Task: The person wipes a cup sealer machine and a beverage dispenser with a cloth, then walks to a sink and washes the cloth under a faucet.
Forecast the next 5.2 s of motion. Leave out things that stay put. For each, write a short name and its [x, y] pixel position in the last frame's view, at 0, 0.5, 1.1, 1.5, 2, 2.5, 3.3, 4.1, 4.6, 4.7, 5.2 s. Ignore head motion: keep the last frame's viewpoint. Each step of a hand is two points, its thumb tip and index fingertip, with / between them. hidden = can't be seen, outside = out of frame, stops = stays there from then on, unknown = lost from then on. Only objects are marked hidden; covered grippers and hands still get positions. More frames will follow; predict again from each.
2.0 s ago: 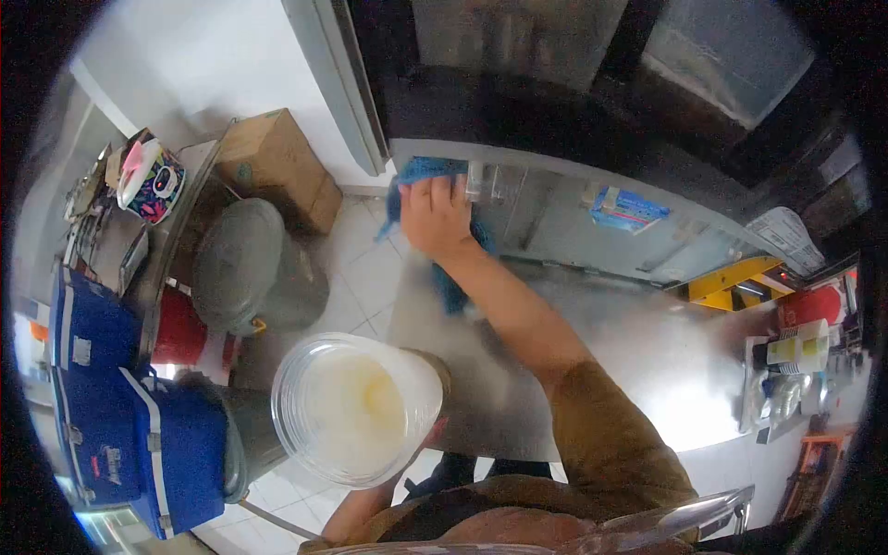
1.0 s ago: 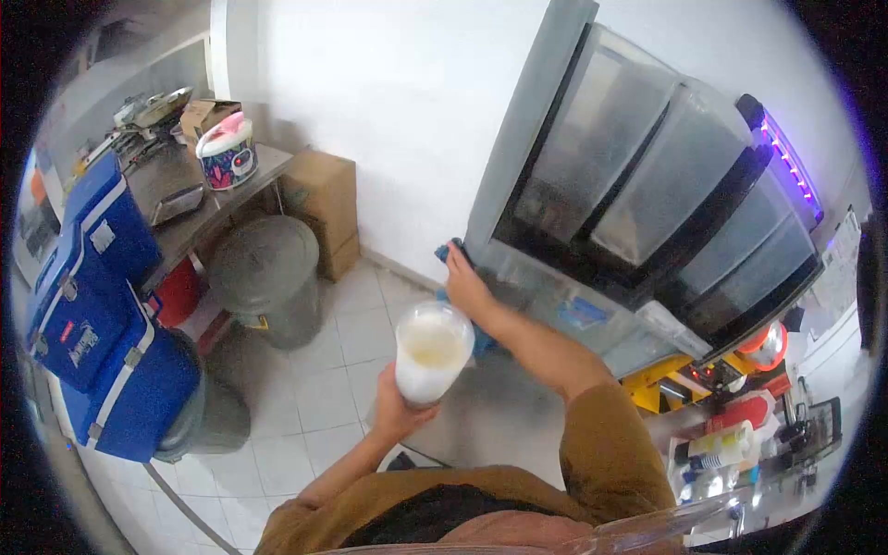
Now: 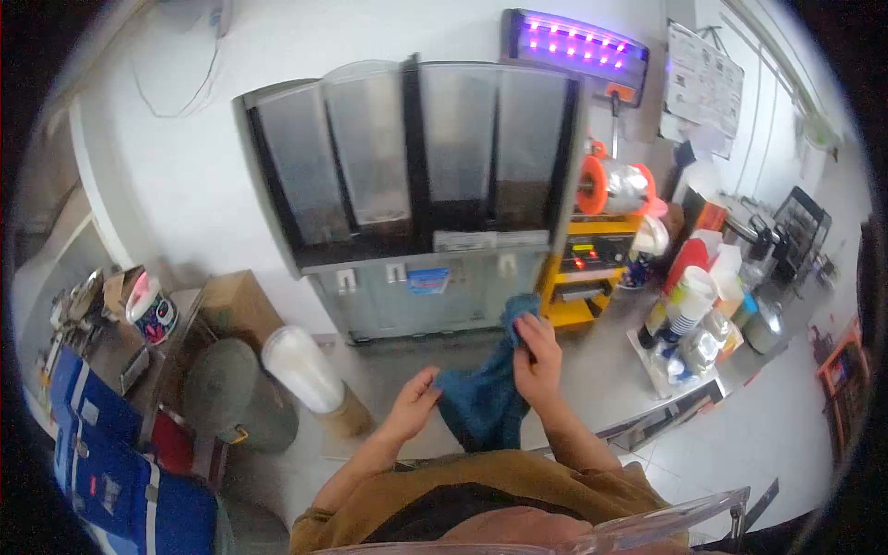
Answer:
blue cleaning cloth: [486, 395] [604, 342] [581, 165] [592, 158] [582, 165] [567, 220] [577, 206] [522, 289] [482, 299] [480, 313] [458, 300]
left hand: [440, 390]/[447, 377] [519, 321]/[522, 324] [449, 423]/[446, 419] [431, 432]/[428, 429] [424, 437]/[422, 434] [429, 436]/[426, 435] [416, 433]/[414, 430] [419, 419]/[405, 405] stops
right hand: [518, 351]/[516, 326] [621, 333]/[610, 308] [576, 170]/[587, 154] [595, 95]/[594, 78] [578, 167]/[576, 150] [559, 231]/[562, 221] [571, 200]/[580, 185] [519, 284]/[521, 276] [476, 307]/[472, 299] [476, 316]/[470, 307] [459, 326]/[455, 318]

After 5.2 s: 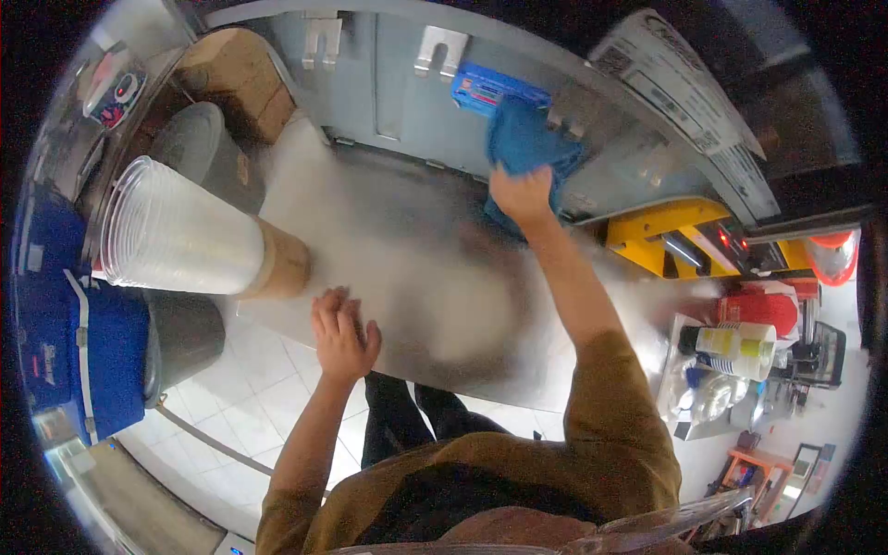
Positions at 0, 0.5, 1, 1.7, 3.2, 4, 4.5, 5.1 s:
blue cleaning cloth: [524, 146] [505, 138] [472, 120] [381, 110] [341, 144] [557, 258] [593, 340] [277, 224]
stack of clear plastic cups: [197, 240] [197, 240] [197, 240] [197, 240] [197, 240] [197, 240] [209, 229] [104, 295]
right hand: [505, 185]/[504, 169] [487, 162]/[482, 139] [468, 135]/[467, 123] [391, 137]/[382, 123] [356, 159]/[343, 144] [582, 273]/[581, 254] [580, 342]/[601, 327] [261, 231]/[263, 215]

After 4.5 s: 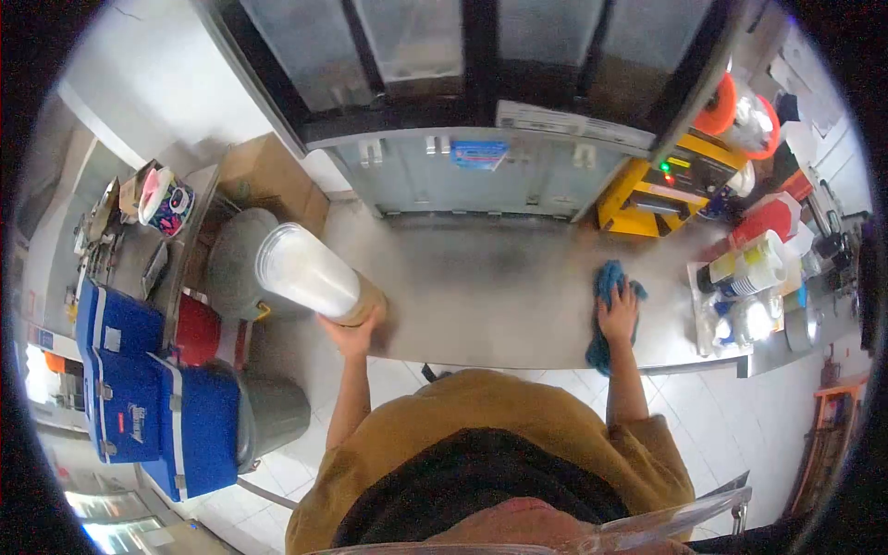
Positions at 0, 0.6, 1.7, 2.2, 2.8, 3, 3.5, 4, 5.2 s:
blue cleaning cloth: [610, 298] [357, 279] [426, 282] [645, 274] [681, 287] [708, 225] [715, 235] [659, 309] [682, 517]
stack of clear plastic cups: [318, 276] [227, 332] [337, 214] [349, 222] [349, 222] [349, 222] [349, 222] [349, 222] hidden
left hand: [374, 312]/[320, 303] [292, 357]/[250, 344] [376, 268]/[335, 236] [401, 298]/[375, 286] [494, 325]/[475, 315] [481, 326]/[461, 312] [508, 313]/[494, 299] [480, 324]/[474, 314] [689, 499]/[694, 502]
right hand: [601, 303]/[614, 287] [346, 285]/[345, 275] [419, 315]/[412, 300] [651, 287]/[654, 270] [709, 264]/[704, 261] [731, 219]/[737, 222] [706, 226]/[707, 229] [652, 332]/[653, 320] [677, 530]/[695, 523]

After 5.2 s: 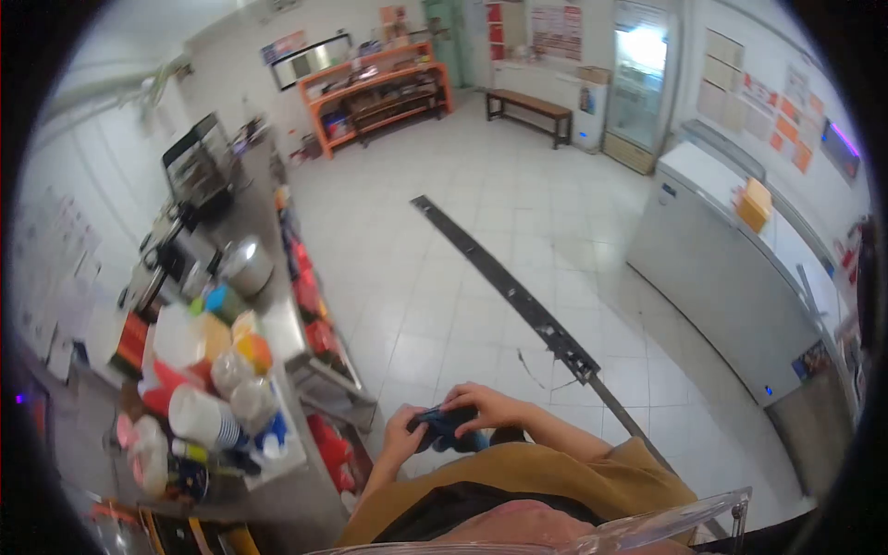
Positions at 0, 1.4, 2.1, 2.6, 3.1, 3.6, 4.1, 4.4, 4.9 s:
blue cleaning cloth: [447, 426] [716, 384] [801, 426] hidden hidden hidden hidden hidden hidden
left hand: [426, 425]/[426, 412] [722, 349]/[726, 349] [807, 397]/[807, 397] unknown
right hand: [462, 428]/[443, 411] [714, 436]/[721, 437] [800, 465]/[802, 460] unknown

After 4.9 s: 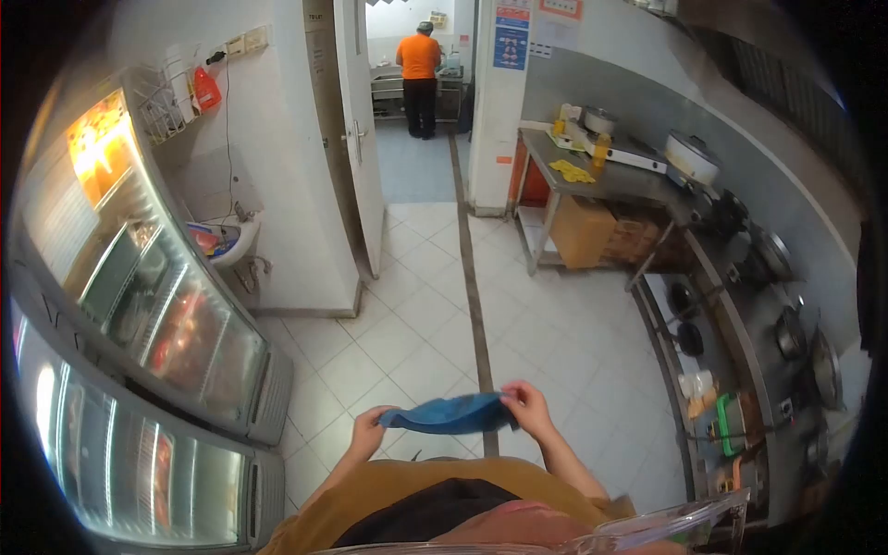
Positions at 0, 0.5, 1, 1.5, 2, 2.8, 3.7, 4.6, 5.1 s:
blue cleaning cloth: [450, 413] [407, 240] [447, 161] [415, 125] [425, 109] [397, 87] [372, 78] [380, 58] [392, 53]
left hand: [392, 416]/[398, 410] [379, 237]/[380, 242] [427, 160]/[427, 162] [399, 128]/[399, 131] [412, 104]/[411, 106] [387, 85]/[387, 87] [371, 79]/[371, 78] [379, 57]/[379, 58] [392, 53]/[393, 53]
right hand: [502, 400]/[504, 391] [454, 227]/[452, 225] [470, 155]/[470, 156] [437, 117]/[437, 118] [440, 111]/[442, 113] [410, 85]/[410, 85] [377, 75]/[376, 75] [390, 71]/[390, 71] [393, 69]/[397, 67]

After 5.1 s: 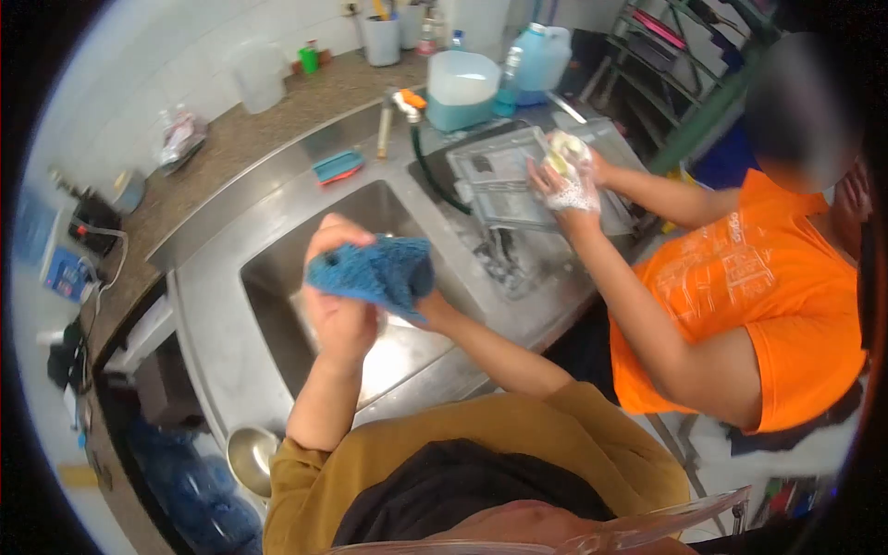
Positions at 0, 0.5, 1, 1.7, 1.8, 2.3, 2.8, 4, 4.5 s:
blue cleaning cloth: [375, 273] [402, 255] [409, 323] [494, 213] [500, 213] [464, 233] [459, 232] [468, 229] [496, 242]
left hand: [366, 279]/[358, 247] [355, 244]/[354, 232] [417, 306]/[424, 297] [430, 290]/[423, 269] [417, 294]/[410, 277] [409, 299]/[406, 290] [473, 213]/[476, 226] [484, 215]/[491, 221] [484, 226]/[488, 229]
right hand: [381, 313]/[385, 259] [447, 269]/[455, 241] [407, 360]/[415, 303] [504, 195]/[489, 190] [523, 195]/[511, 188] [474, 214]/[478, 207] [467, 231]/[465, 228] [484, 221]/[481, 217] [513, 238]/[511, 233]

